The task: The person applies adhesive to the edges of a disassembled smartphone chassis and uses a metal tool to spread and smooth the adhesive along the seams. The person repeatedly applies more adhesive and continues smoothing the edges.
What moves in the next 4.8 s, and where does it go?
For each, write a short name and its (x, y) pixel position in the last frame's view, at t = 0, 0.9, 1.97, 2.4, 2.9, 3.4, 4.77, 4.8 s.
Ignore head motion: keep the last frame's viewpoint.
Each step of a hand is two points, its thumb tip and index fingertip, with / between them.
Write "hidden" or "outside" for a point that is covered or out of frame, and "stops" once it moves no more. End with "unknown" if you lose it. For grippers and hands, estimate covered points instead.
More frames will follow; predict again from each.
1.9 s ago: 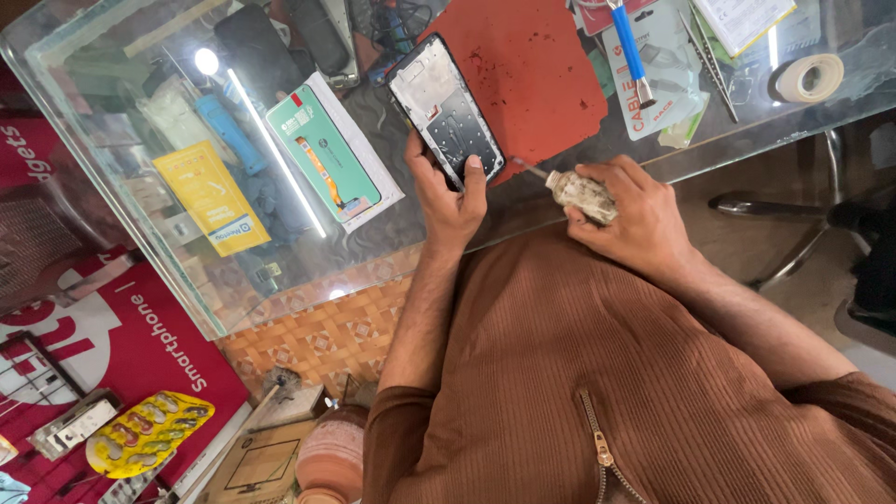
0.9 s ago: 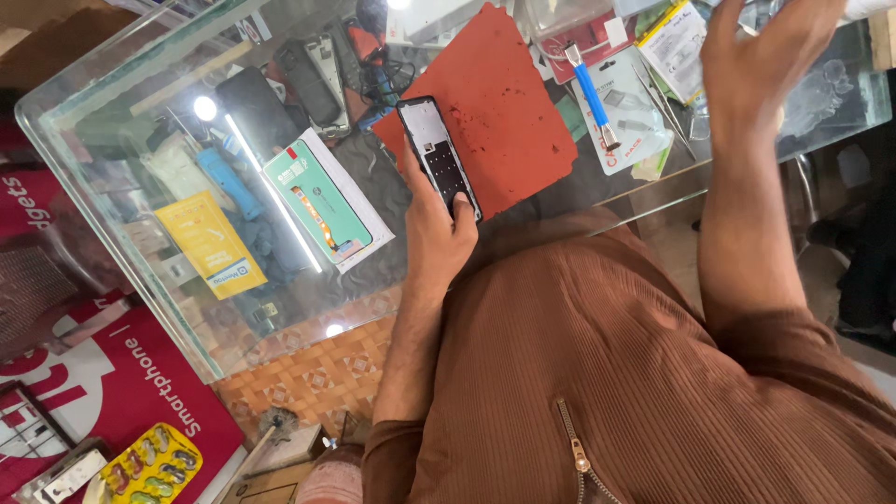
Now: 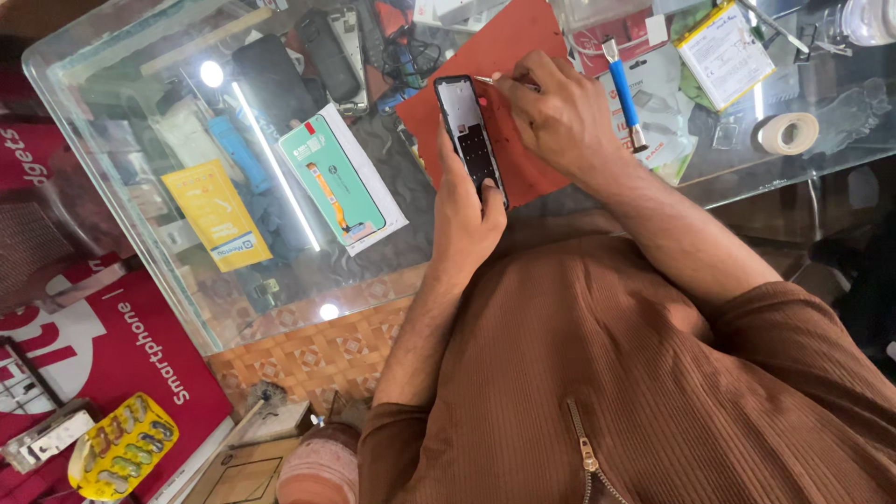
disassembled smartphone chassis: (469, 140) (470, 138) (457, 141) (450, 146) (450, 147) (449, 148) (455, 141) (455, 141)
metal tweezers: (501, 84) (493, 95) (538, 176) (542, 208) (533, 204) (534, 187) (477, 112) (478, 113)
left hand: (483, 185)/(439, 114) (482, 184)/(438, 113) (471, 180)/(426, 119) (474, 187)/(410, 128) (479, 190)/(403, 134) (477, 191)/(402, 129) (485, 188)/(413, 123) (485, 188)/(414, 123)
right hand: (513, 96)/(496, 82) (506, 113)/(499, 97) (563, 213)/(537, 178) (551, 221)/(544, 203) (546, 224)/(536, 199) (552, 213)/(541, 186) (498, 137)/(485, 111) (499, 137)/(486, 110)

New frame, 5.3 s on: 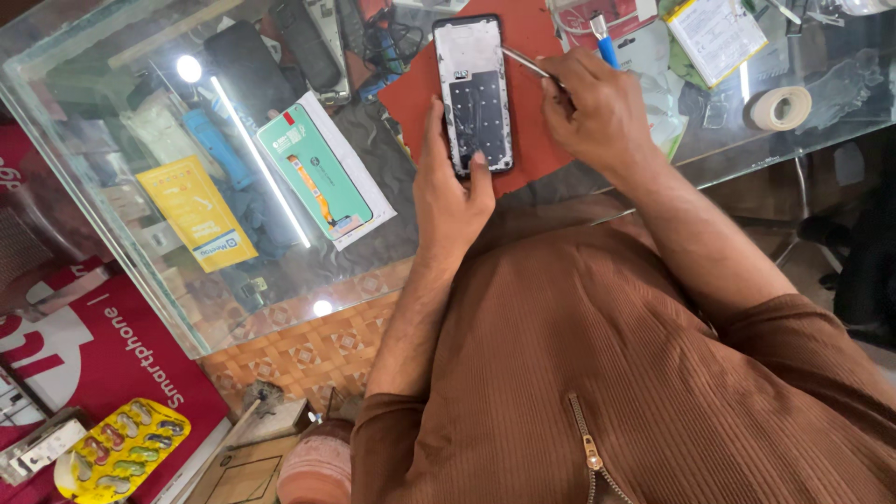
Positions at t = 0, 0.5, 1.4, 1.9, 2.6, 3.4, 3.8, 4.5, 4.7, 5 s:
disassembled smartphone chassis: (473, 95) (475, 143) (479, 146) (479, 137) (475, 135) (469, 128) (464, 130) (466, 123) (467, 124) (471, 128)
metal tweezers: (538, 70) (577, 49) (655, 5) stops
blue-handled metal pry tool: (609, 56) (609, 56) (532, 124) (514, 91) (514, 97) (538, 166) (547, 201) (523, 123) (536, 157) (527, 127)
left hand: (476, 155)/(430, 102) (484, 158)/(448, 126) (485, 155)/(428, 93) (483, 145)/(430, 77) (480, 141)/(426, 73) stops

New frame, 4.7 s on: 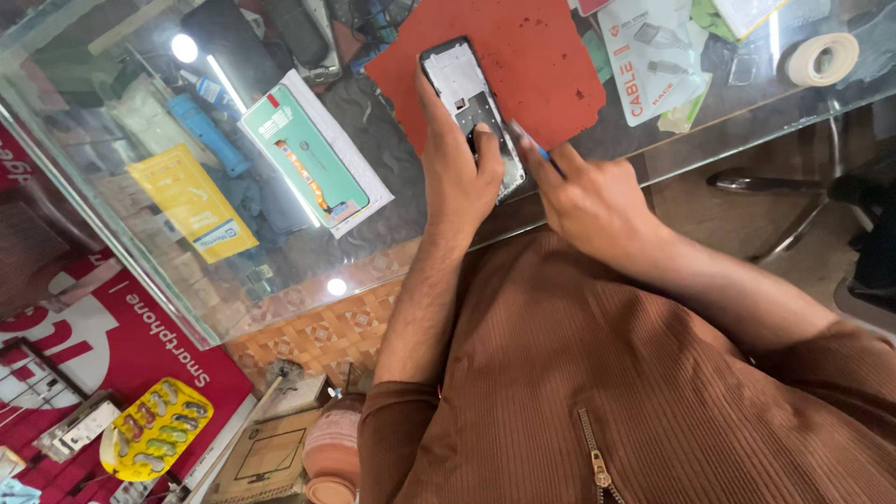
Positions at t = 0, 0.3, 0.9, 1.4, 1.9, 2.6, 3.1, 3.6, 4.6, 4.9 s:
disassembled smartphone chassis: (472, 118) (477, 122) (480, 127) (480, 128) (482, 120) stops
blue-handled metal pry tool: (545, 157) (534, 127) (519, 76) (528, 103) (523, 48) (480, 1) outside outside (524, 90) (519, 81)
left hand: (478, 129)/(417, 62) (481, 131)/(422, 63) (487, 139)/(427, 70) (484, 139)/(425, 70) (489, 129)/(430, 61) (490, 131)/(430, 69) (492, 134)/(434, 69) (493, 129)/(436, 71) (495, 130)/(435, 67) (494, 129)/(437, 63)
right hand: (543, 173)/(517, 122) (527, 144)/(506, 91) (517, 119)/(495, 64) (523, 128)/(503, 79) (533, 69)/(525, 24) (464, 20)/(498, 25) (493, 29)/(493, 16) outside (530, 96)/(506, 58) (519, 93)/(500, 46)

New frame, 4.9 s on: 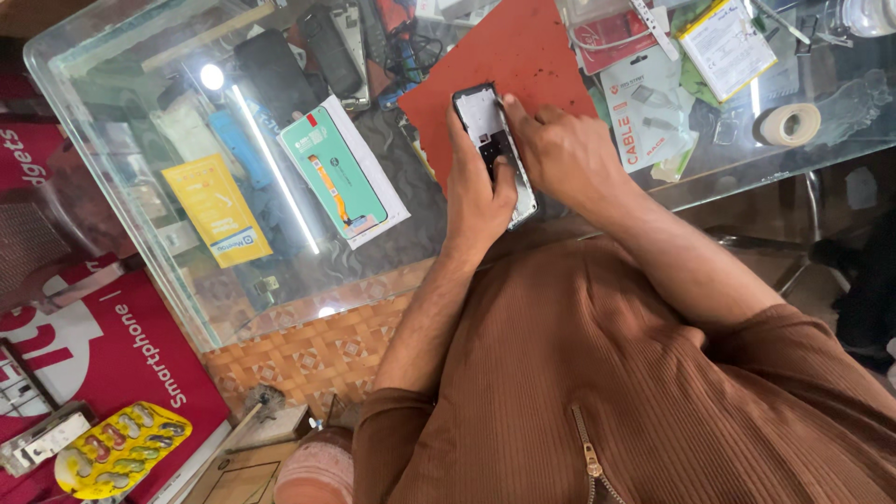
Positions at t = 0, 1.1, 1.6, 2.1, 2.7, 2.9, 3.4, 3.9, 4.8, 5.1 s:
blue-handled metal pry tool: (524, 120) (523, 101) (572, 113) (597, 115) (606, 101) (574, 105) (527, 103) (538, 133) (550, 177) (551, 181)
right hand: (523, 130)/(508, 89) (517, 119)/(501, 78) (572, 112)/(571, 92) (615, 62)/(608, 71) (605, 66)/(595, 45) (568, 108)/(560, 80) (524, 117)/(503, 89) (544, 157)/(520, 125) (551, 203)/(532, 168) (551, 198)/(530, 161)

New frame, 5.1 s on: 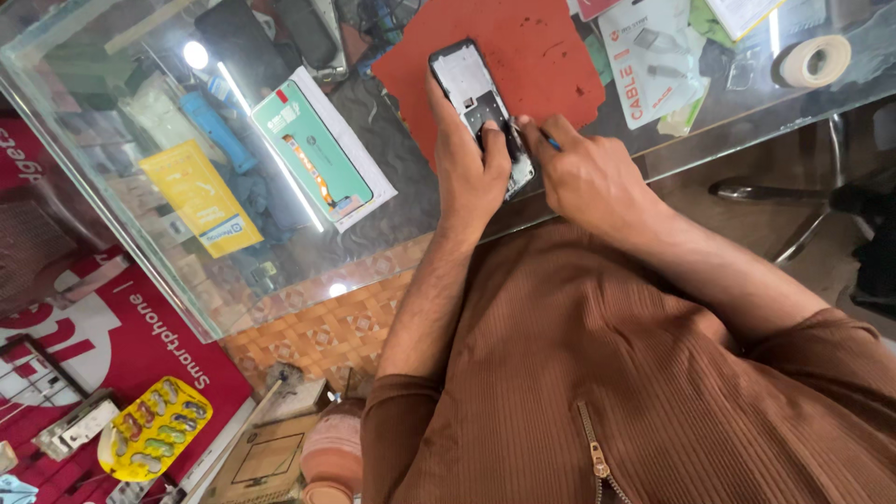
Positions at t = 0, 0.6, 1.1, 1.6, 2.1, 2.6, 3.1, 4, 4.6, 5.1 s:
disassembled smartphone chassis: (482, 118) (479, 121) (480, 121) (478, 119) (477, 121) (477, 121) (476, 121) (432, 132) stops
blue-handled metal pry tool: (552, 141) (548, 143) (541, 132) (547, 142) (539, 149) (538, 150) (538, 140) (569, 114) (543, 182) (541, 179)
left hand: (487, 127)/(431, 65) (486, 129)/(429, 66) (484, 128)/(427, 64) (486, 126)/(427, 66) (484, 128)/(428, 68) (483, 130)/(427, 66) (482, 130)/(426, 69) (449, 147)/(358, 110) (451, 137)/(380, 91) (449, 142)/(378, 103)
right hand: (553, 160)/(527, 120) (554, 166)/(526, 120) (548, 161)/(528, 116) (550, 167)/(526, 116) (550, 177)/(531, 120) (551, 176)/(529, 120) (549, 170)/(524, 117) (579, 124)/(567, 84) (561, 205)/(538, 169) (555, 204)/(537, 168)

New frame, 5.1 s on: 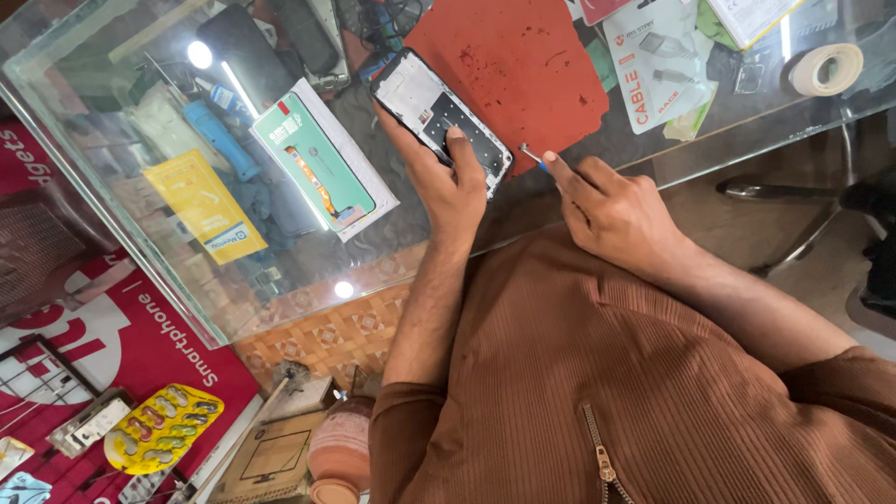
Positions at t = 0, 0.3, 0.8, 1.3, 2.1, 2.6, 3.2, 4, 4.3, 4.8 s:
disassembled smartphone chassis: (442, 123) (441, 125) (441, 128) (436, 143) (462, 206) (462, 204) (460, 200) (432, 149) (429, 148) (453, 203)
blue-handled metal pry tool: (549, 169) (550, 181) (538, 196) (560, 174) (556, 181) (545, 172) (543, 166) (550, 163) (549, 162) (552, 181)
left hand: (453, 133)/(381, 94) (453, 137)/(381, 103) (452, 140)/(381, 105) (483, 163)/(412, 112) (510, 190)/(471, 157) (505, 184)/(461, 159) (501, 181)/(453, 161) (477, 169)/(464, 129) (473, 169)/(467, 131) (498, 190)/(466, 156)
right hand: (563, 196)/(545, 158) (556, 207)/(538, 166) (556, 214)/(539, 178) (567, 188)/(552, 154) (549, 199)/(536, 155) (550, 202)/(531, 147) (550, 198)/(531, 145) (557, 187)/(528, 143) (557, 186)/(526, 142) (549, 202)/(534, 154)

